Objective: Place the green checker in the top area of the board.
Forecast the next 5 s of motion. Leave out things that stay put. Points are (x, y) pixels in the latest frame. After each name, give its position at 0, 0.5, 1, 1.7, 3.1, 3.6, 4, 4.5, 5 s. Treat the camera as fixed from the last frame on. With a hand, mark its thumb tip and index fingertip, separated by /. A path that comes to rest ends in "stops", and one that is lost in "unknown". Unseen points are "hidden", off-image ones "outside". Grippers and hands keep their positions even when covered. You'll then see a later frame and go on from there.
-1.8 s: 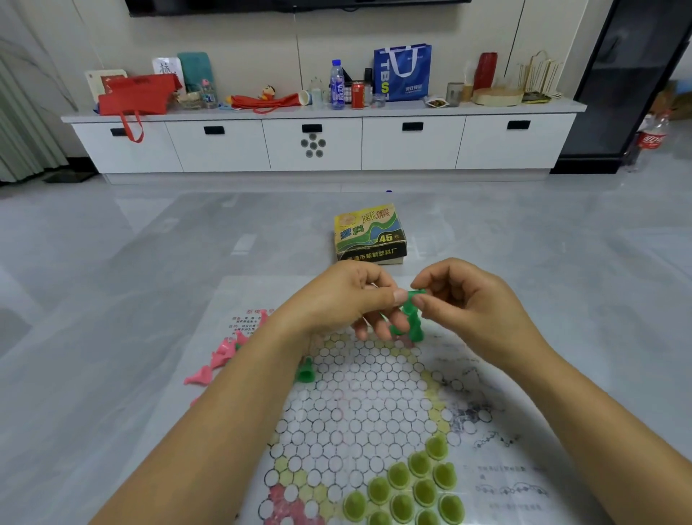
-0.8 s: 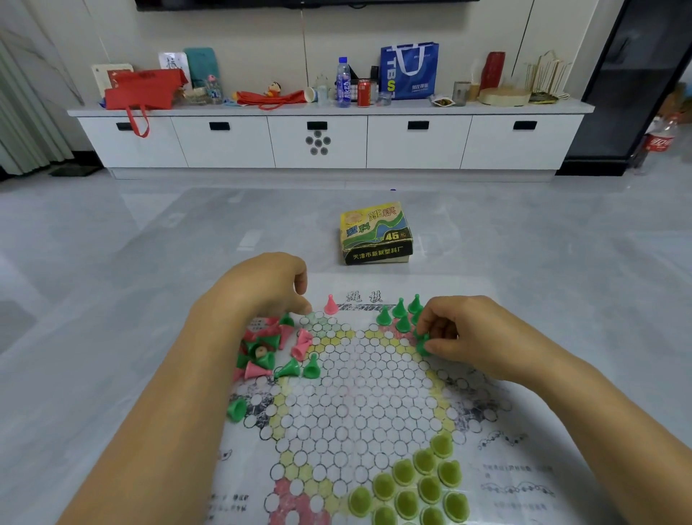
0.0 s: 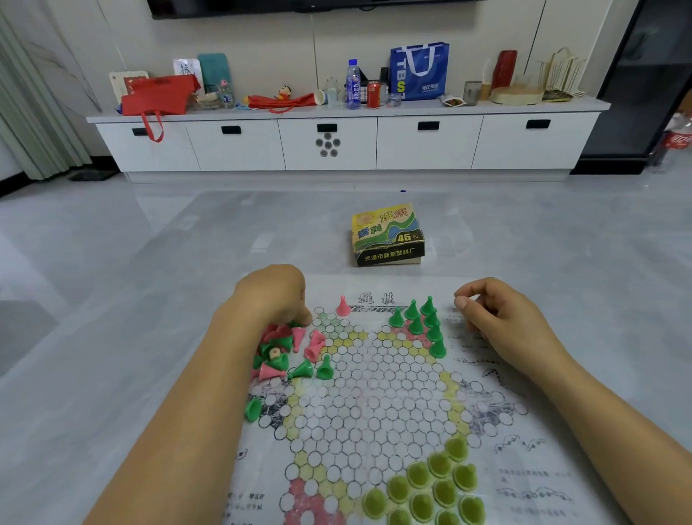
green cone checker: (296, 324) hidden hidden hidden (385, 323) stops
left hand: (311, 318)/(295, 315) (379, 313)/(387, 313) (433, 327)/(404, 328) (393, 335)/(378, 329) (384, 324)/(387, 313) (378, 325)/(382, 312) (373, 293)/(371, 289) (295, 309)/(291, 294) (300, 381)/(292, 323)
right hand: (456, 295)/(454, 296) (453, 298)/(453, 300) (453, 299)/(453, 301) (456, 299)/(452, 301) (429, 352)/(445, 346) (438, 358)/(443, 343) (439, 360)/(444, 344) (463, 321)/(463, 340) (473, 312)/(464, 331)

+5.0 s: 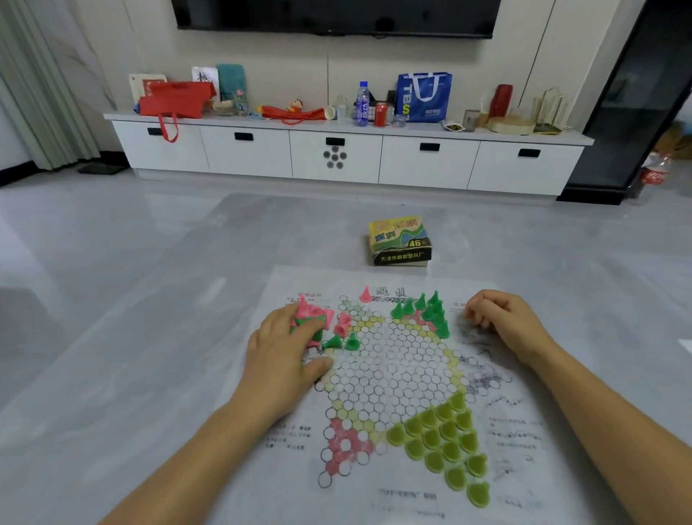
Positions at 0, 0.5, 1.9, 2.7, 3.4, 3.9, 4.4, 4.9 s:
green cone checker: (351, 342) (351, 342) (425, 322) hidden hidden (424, 321) stops
green cone checker: (333, 342) (333, 342) (347, 336) (362, 352) (377, 346) (413, 315) stops
left hand: (335, 349)/(328, 304) (340, 348)/(335, 336) (341, 329)/(350, 335) (363, 346)/(362, 347) (367, 348)/(364, 346) (364, 343)/(360, 342) (364, 343)/(360, 342) (354, 334)/(357, 334)
right hand: (472, 304)/(464, 318) (391, 305)/(393, 311) (415, 313)/(414, 310) (361, 349)/(354, 339) (375, 331)/(373, 329) (412, 304)/(412, 301) (411, 305)/(411, 297) (420, 309)/(420, 305)

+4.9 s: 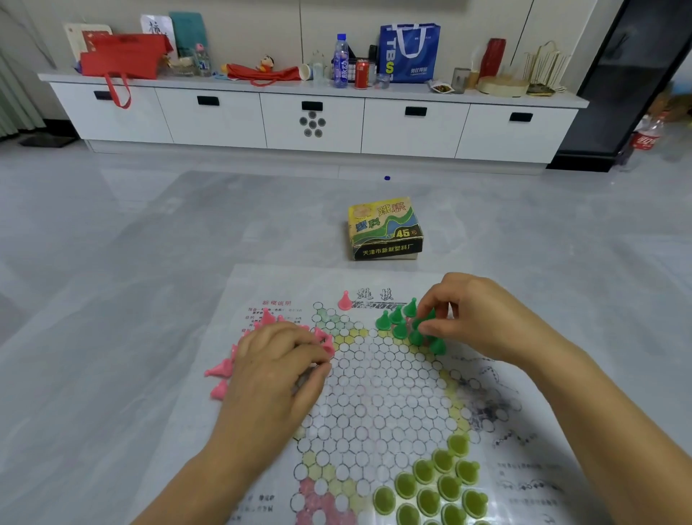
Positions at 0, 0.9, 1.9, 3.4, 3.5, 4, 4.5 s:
green cone checker: hidden hidden hidden (369, 378) (396, 339) (459, 356) (441, 367)
left hand: (329, 365)/(333, 359) (331, 365)/(333, 361) (328, 362)/(330, 356) (372, 387)/(377, 366) (364, 381)/(371, 360) (356, 372)/(351, 343) (356, 383)/(350, 367)
right hand: (411, 323)/(411, 317) (418, 306)/(418, 305) (423, 297)/(421, 300) (363, 380)/(355, 366) (394, 345)/(382, 339) (456, 351)/(457, 350) (438, 365)/(447, 366)

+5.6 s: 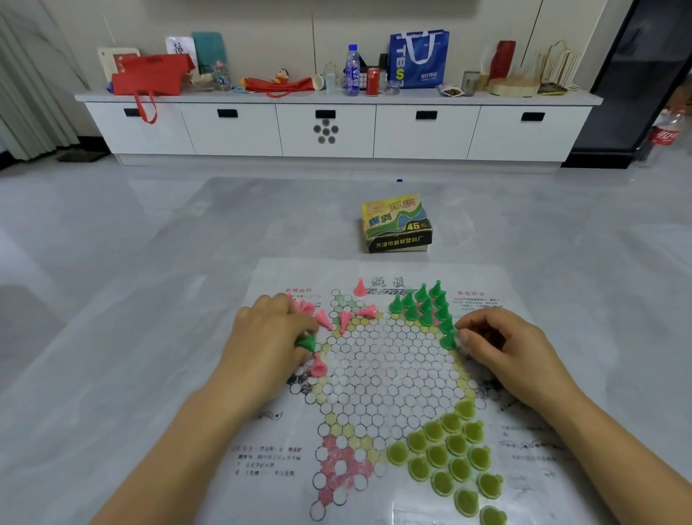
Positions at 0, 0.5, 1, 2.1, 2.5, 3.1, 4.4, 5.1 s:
green cone checker: (307, 343) (364, 342) (423, 332) (431, 332) stops
green cone checker: (295, 326) (295, 326) (295, 326) (295, 326) hidden hidden (376, 319) (412, 324)
left hand: (317, 333)/(326, 313) (376, 341)/(372, 330) (429, 332)/(423, 318) (442, 326)/(428, 318) (348, 296)/(349, 292) (352, 291)/(353, 284) (381, 312)/(388, 302) (414, 317)/(410, 313)
right hand: (457, 332)/(455, 333) (445, 345)/(453, 336) (446, 345)/(453, 337) (445, 345)/(453, 336) (447, 340)/(455, 333) (448, 341)/(456, 334) (465, 335)/(457, 331) (464, 338)/(457, 333)

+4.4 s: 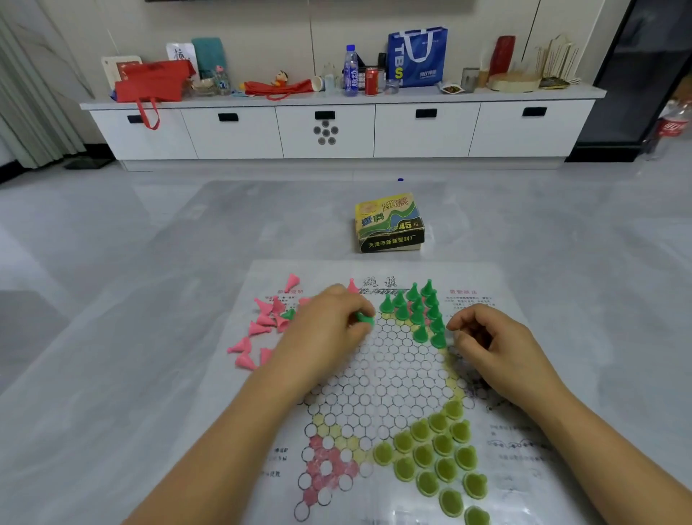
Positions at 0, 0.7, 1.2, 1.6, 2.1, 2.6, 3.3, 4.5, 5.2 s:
green cone checker: (364, 318) (402, 324) stops
green cone checker: (289, 314) (289, 314) (289, 314) (289, 314) (289, 314) (289, 314) (311, 289) (379, 316) (386, 319)
left hand: (369, 311)/(376, 301) (404, 316)/(401, 312) (404, 317)/(401, 311) (403, 317)/(401, 311) (395, 320)/(398, 310) (276, 292)/(278, 286) (331, 283)/(320, 288) (380, 313)/(379, 297) (389, 309)/(385, 303)
right hand: (455, 334)/(446, 329) (454, 337)/(446, 332) (439, 339)/(444, 333) (436, 342)/(441, 335) (440, 340)/(444, 335) (447, 334)/(445, 335) stops

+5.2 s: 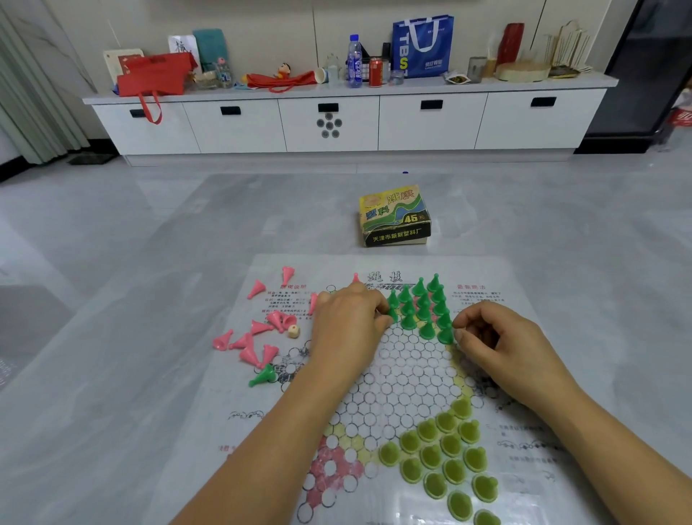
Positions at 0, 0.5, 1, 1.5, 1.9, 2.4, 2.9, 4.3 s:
green cone checker: (265, 376) (265, 376) (265, 376) (265, 376) (275, 350) (365, 303) (378, 310) (379, 308)
left hand: (395, 304)/(390, 298) (395, 303)/(390, 295) (318, 257)/(326, 253) (266, 310)/(256, 316) (291, 344)/(277, 348) (385, 306)/(372, 294) (382, 301)/(380, 293) (356, 283)/(367, 276)

